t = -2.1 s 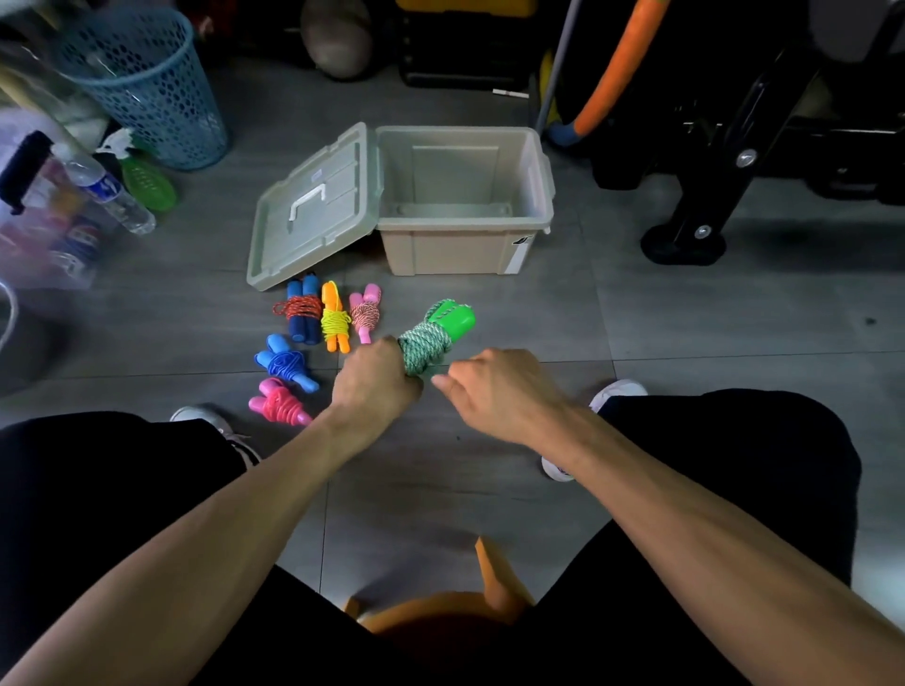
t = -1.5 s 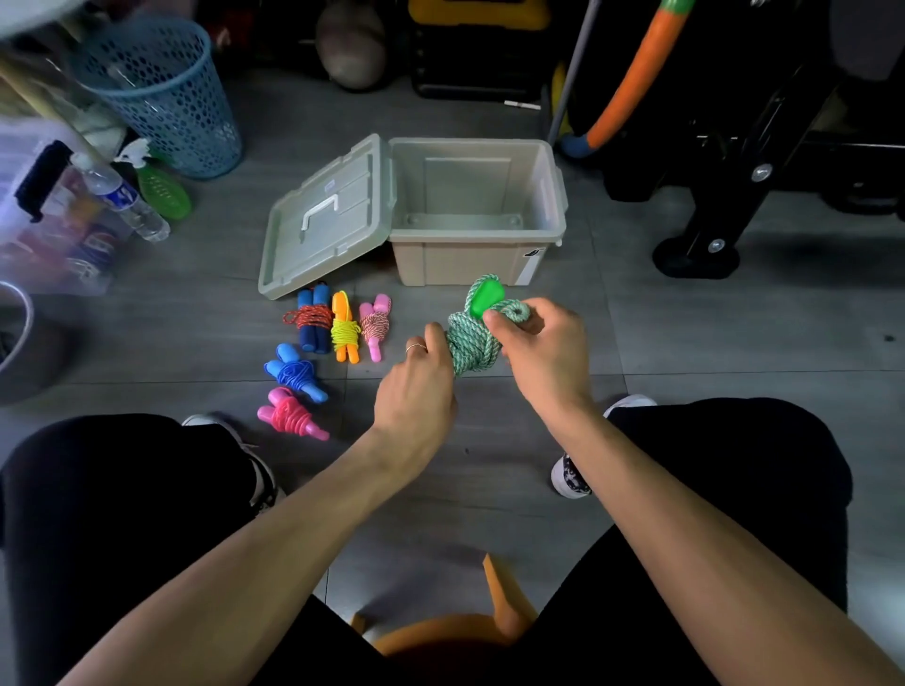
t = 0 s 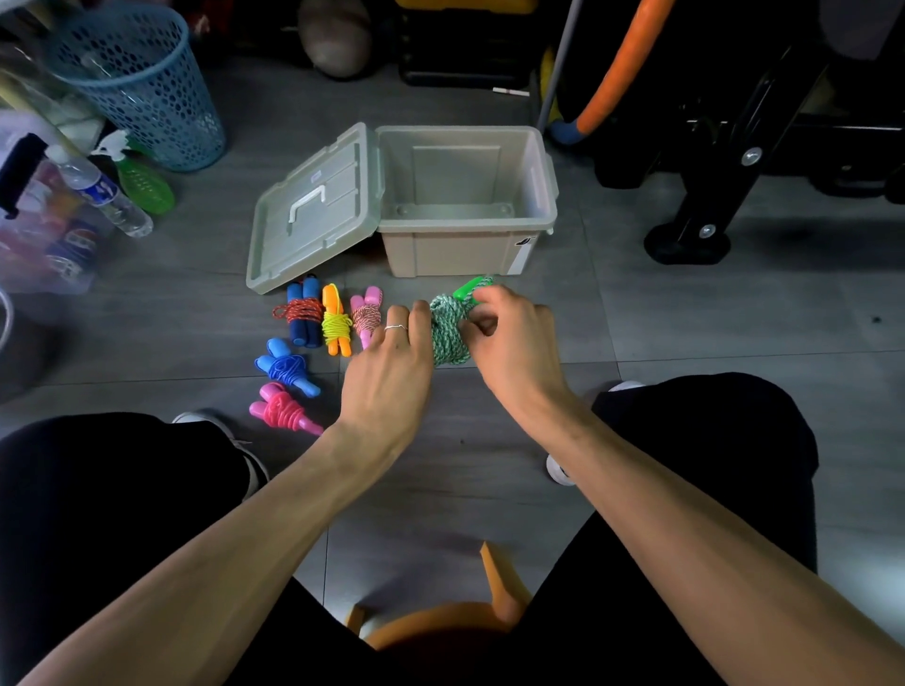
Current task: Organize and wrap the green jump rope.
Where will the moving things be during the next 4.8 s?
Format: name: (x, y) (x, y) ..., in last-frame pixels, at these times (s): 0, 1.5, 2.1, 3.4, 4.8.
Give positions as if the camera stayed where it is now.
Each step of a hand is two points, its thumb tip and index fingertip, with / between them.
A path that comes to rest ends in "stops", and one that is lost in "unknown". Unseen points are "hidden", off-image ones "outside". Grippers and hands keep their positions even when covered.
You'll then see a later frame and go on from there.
green jump rope: (448, 331) (464, 301) (457, 288) (463, 324) (447, 331)
left hand: (387, 377)/(404, 312) (468, 312)/(456, 256) (462, 289)/(469, 264) (458, 291)/(470, 294) (441, 302)/(440, 300)
right hand: (468, 318)/(468, 308) (497, 290)/(485, 265) (478, 269)/(496, 236) (489, 308)/(471, 286) (474, 315)/(484, 302)

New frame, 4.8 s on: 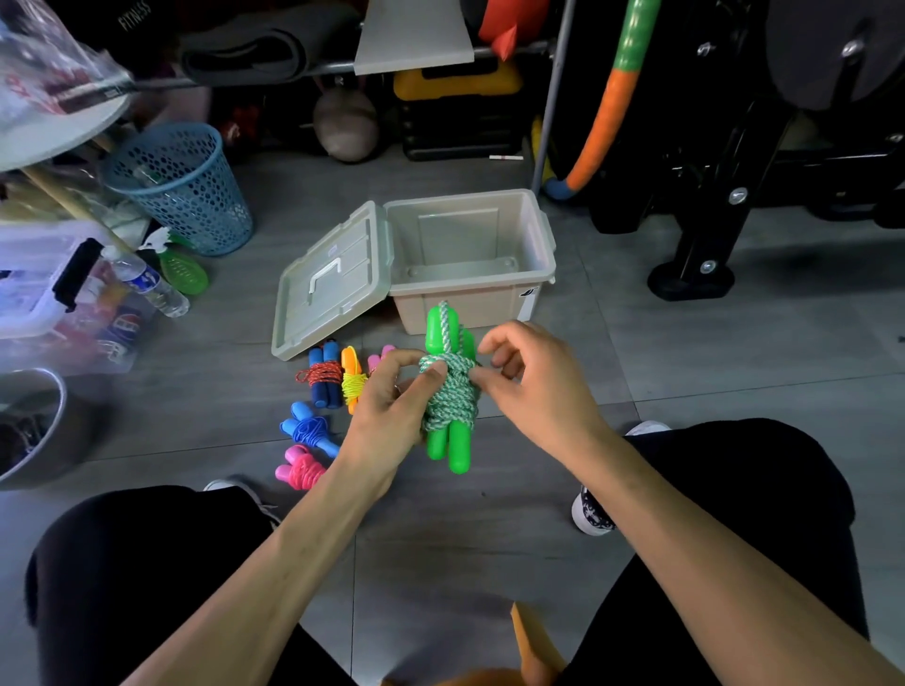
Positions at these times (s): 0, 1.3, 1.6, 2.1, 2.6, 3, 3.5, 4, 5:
green jump rope: (448, 389) (426, 395) (426, 403) (416, 393) (414, 403) (418, 404) (413, 369) (430, 367) (423, 350)
orange jump rope with yellow cord: (353, 382) (353, 382) (353, 382) (353, 382) (353, 382) (353, 382) (353, 382) (353, 382) (352, 361)
left hand: (441, 363)/(441, 361) (431, 376)/(428, 362) (443, 361)/(442, 366) (430, 360)/(424, 356) (419, 374)/(416, 391) (421, 370)/(418, 385) (401, 343)/(403, 334) (349, 381)/(356, 373) (351, 357)/(353, 365)
right hand: (473, 372)/(480, 360) (454, 398)/(467, 417) (436, 389)/(473, 420) (421, 403)/(457, 412) (431, 394)/(454, 423) (435, 394)/(464, 418) (404, 370)/(422, 334) (418, 363)/(431, 354) (421, 324)/(430, 335)

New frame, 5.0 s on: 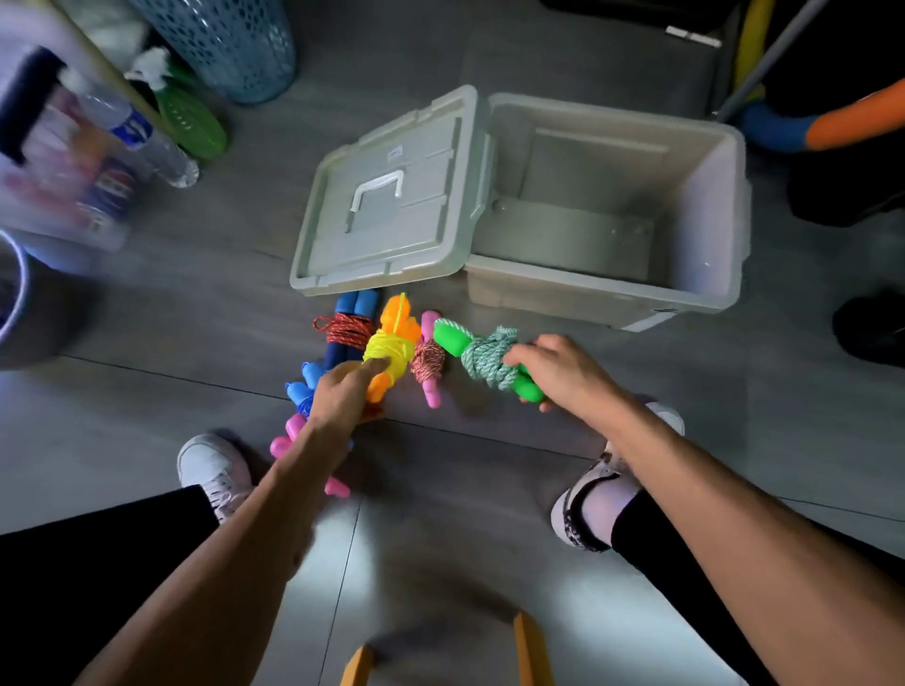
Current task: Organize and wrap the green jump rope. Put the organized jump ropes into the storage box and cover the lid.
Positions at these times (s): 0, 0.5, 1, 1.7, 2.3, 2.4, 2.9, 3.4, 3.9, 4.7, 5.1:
green jump rope: (489, 358) (597, 231) (576, 244) (556, 265) stops
orange jump rope with yellow cord: (389, 348) (517, 223) (522, 228) (504, 245) stops
dark blue jump rope with red cord: (348, 330) (348, 330) (348, 330) (348, 330) (343, 351) (341, 363) (432, 363) (563, 231) (588, 241) stops
light pink jump rope with striped cord: (428, 359) (428, 359) (428, 359) (428, 359) (426, 359) (427, 359) (546, 378) (653, 268) (629, 254) stops
blue jump rope with blue cord: (305, 392) (305, 392) (305, 392) (305, 392) (305, 392) (305, 392) (305, 392) (305, 392) (305, 392) (305, 392) (326, 408)
hot pink jump rope: (301, 453) (301, 453) (301, 453) (301, 453) (301, 453) (301, 453) (301, 453) hidden hidden (306, 457) (284, 445)
left hand: (387, 361)/(388, 375) (524, 218)/(518, 234) (528, 223)/(536, 212) (354, 373)/(364, 366) (352, 359)/(342, 361) (344, 373)/(340, 375) (410, 381)/(422, 372) (607, 226)/(582, 231) (543, 270)/(564, 249) (326, 461)/(315, 475) (295, 461)/(277, 448)
right hand: (503, 357)/(512, 373) (630, 231)/(622, 241) (601, 237)/(602, 250) (457, 364)/(456, 361) (412, 384)/(418, 375) (408, 375)/(417, 350) (562, 394)/(568, 394) (692, 252)/(709, 275) (627, 289)/(620, 284) (381, 437)/(381, 435) (319, 430)/(350, 407)

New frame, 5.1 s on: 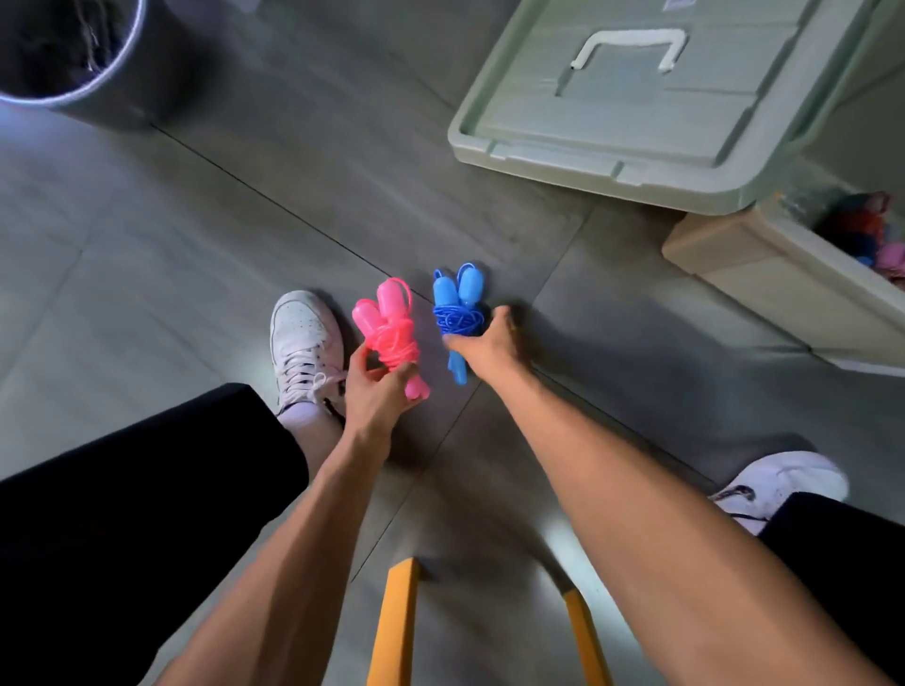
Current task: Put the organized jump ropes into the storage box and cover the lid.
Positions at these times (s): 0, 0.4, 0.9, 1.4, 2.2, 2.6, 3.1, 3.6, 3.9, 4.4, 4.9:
blue jump rope with blue cord: (458, 318) (536, 316) outside outside (865, 189) (865, 189) (865, 189) (865, 189) (865, 189) hidden hidden
hot pink jump rope: (393, 338) (434, 331) (768, 234) (853, 175) (785, 221) (785, 221) (785, 221) (785, 221) (785, 221) hidden hidden
plastic storage box: (820, 212) (820, 212) (820, 212) (820, 212) (883, 212) outside outside (740, 347) (773, 433) stops
gray-green lid with white handle: (651, 78) (651, 78) (651, 78) (651, 78) (651, 78) (559, 76) (593, 51) (583, 188) (677, 362) (843, 406) (789, 386)
left hand: (413, 367)/(391, 342) (455, 348)/(456, 349) outside/(890, 243) outside (658, 233)/(661, 195) (578, 237)/(585, 193) (594, 197)/(603, 180) (561, 302)/(577, 282) (674, 517)/(684, 502) (660, 542)/(707, 500) (734, 503)/(746, 471)
right hand: (444, 340)/(481, 325) (534, 331)/(543, 321) outside outside (871, 313)/(878, 270) (783, 261)/(789, 246) (776, 273)/(779, 257) (614, 434)/(602, 398) (858, 506)/(814, 496) outside (884, 567)/(893, 516)

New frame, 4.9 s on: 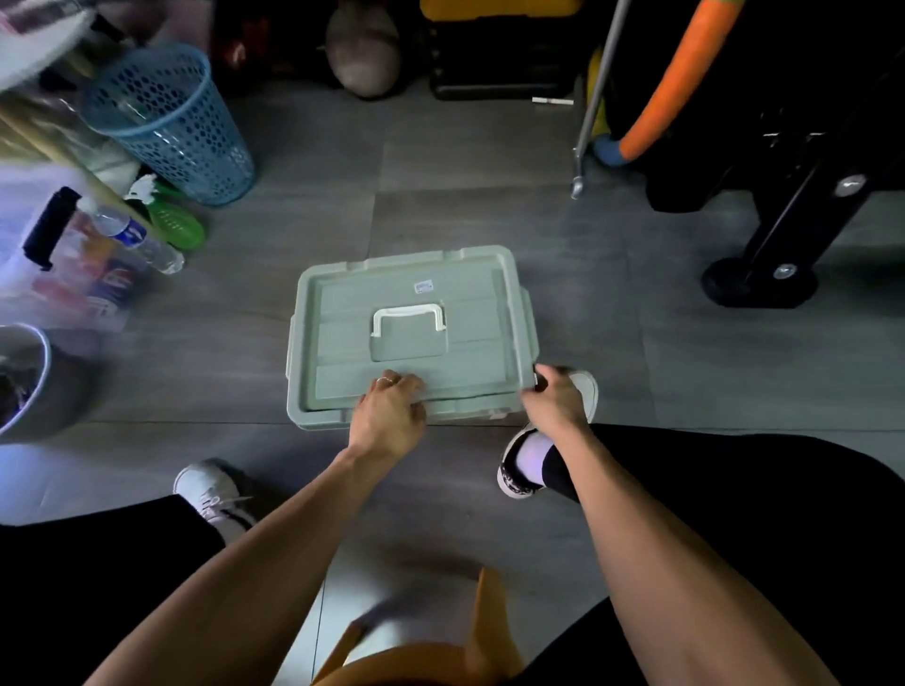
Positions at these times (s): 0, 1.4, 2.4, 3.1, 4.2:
plastic storage box: (421, 371) (421, 371) (421, 371) (421, 371) (496, 195)
gray-green lid with white handle: (410, 335) (407, 333) (394, 335) (407, 336) (497, 162)
left hand: (415, 403)/(422, 386) (400, 391)/(412, 380) (290, 372)/(285, 377) (377, 398)/(381, 398) (479, 228)/(480, 224)
right hand: (526, 391)/(531, 366) (476, 373)/(475, 356) (393, 415)/(407, 391) (444, 409)/(450, 391) (550, 239)/(549, 238)

